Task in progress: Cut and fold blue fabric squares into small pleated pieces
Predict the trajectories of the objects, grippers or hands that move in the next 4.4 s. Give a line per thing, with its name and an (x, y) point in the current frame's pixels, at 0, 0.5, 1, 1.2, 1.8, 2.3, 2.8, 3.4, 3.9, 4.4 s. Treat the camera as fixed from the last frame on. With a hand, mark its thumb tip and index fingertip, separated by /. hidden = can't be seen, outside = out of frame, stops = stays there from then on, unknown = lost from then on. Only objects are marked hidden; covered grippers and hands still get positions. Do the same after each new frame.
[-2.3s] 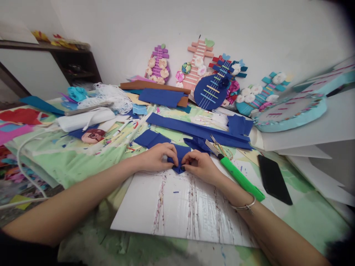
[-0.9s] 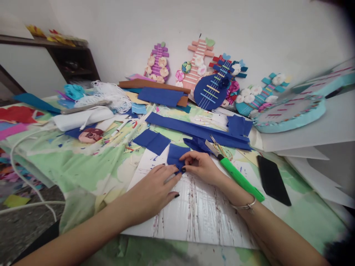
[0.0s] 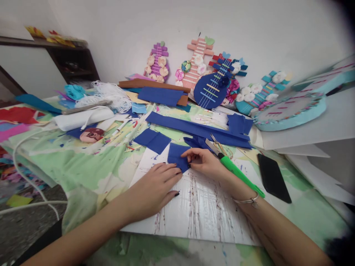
right hand: (193, 165)/(182, 159) (193, 165)/(183, 160) (188, 165)/(176, 167) (189, 164)/(176, 164) (184, 167)/(177, 164) (184, 167)/(176, 165) (183, 166)/(176, 158) (183, 166)/(176, 159) (183, 165)/(176, 163) (183, 166)/(177, 167)

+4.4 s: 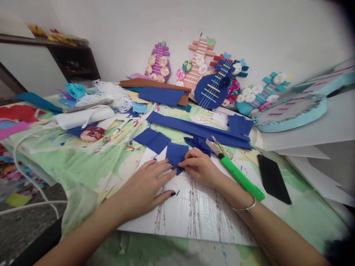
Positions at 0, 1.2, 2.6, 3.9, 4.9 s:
left hand: (173, 190)/(179, 173) (158, 187)/(172, 169) (164, 159)/(175, 141) (166, 165)/(177, 166) (165, 169)/(180, 157)
right hand: (183, 166)/(177, 167) (184, 172)/(176, 176) (182, 173)/(174, 174) (188, 174)/(184, 178) (184, 164)/(181, 150)

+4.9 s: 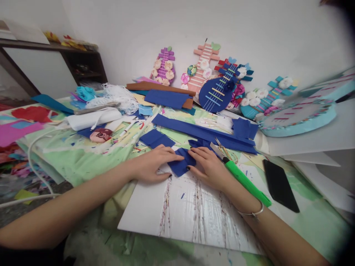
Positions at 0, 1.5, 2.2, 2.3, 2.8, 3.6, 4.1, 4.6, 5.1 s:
left hand: (170, 172)/(185, 161) (175, 162)/(181, 166) (180, 162)/(185, 159) (180, 162)/(184, 161) (178, 163)/(181, 163) (179, 162)/(180, 165) (179, 163)/(180, 165) (180, 162)/(180, 165) (179, 176)/(185, 177)
right hand: (188, 168)/(186, 154) (194, 164)/(184, 169) (189, 167)/(185, 164) (189, 167)/(185, 165) (189, 167)/(185, 167) (189, 167)/(185, 164) (190, 166)/(184, 165) (189, 166)/(183, 168) (188, 166)/(182, 169)

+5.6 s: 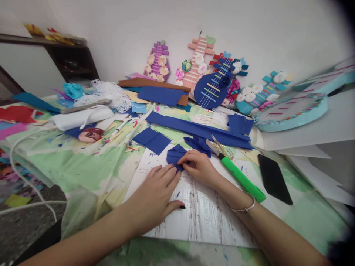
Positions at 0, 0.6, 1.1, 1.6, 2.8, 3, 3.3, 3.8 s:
left hand: (185, 203)/(182, 175) (183, 201)/(182, 175) (182, 202)/(182, 175) (182, 201)/(182, 175) (170, 161)/(177, 159) stops
right hand: (184, 163)/(178, 166) (185, 163)/(178, 160) (188, 165)/(181, 157) (194, 159)/(186, 159) (189, 172)/(179, 177) (189, 173)/(179, 178) (189, 175)/(179, 179) (187, 179)/(182, 186)

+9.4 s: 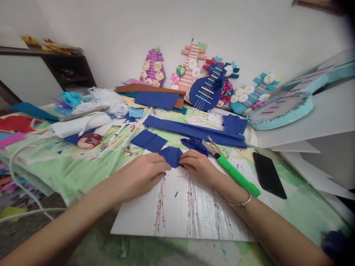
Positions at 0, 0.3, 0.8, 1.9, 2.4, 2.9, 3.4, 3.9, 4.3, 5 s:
left hand: (165, 174)/(168, 171) (163, 162)/(165, 166) (166, 161)/(168, 164) (164, 159)/(164, 162) (163, 159)/(164, 162) (165, 158)/(163, 162) (166, 157)/(162, 162) (165, 159)/(168, 159) (170, 160)/(169, 164) (165, 167)/(169, 167)
right hand: (183, 163)/(177, 166) (184, 162)/(178, 165) (182, 161)/(178, 164) (185, 159)/(185, 162) (185, 160)/(185, 162) (185, 159)/(185, 163) (185, 159)/(185, 162) (186, 159)/(182, 157) (183, 158)/(177, 163) (185, 164)/(180, 169)

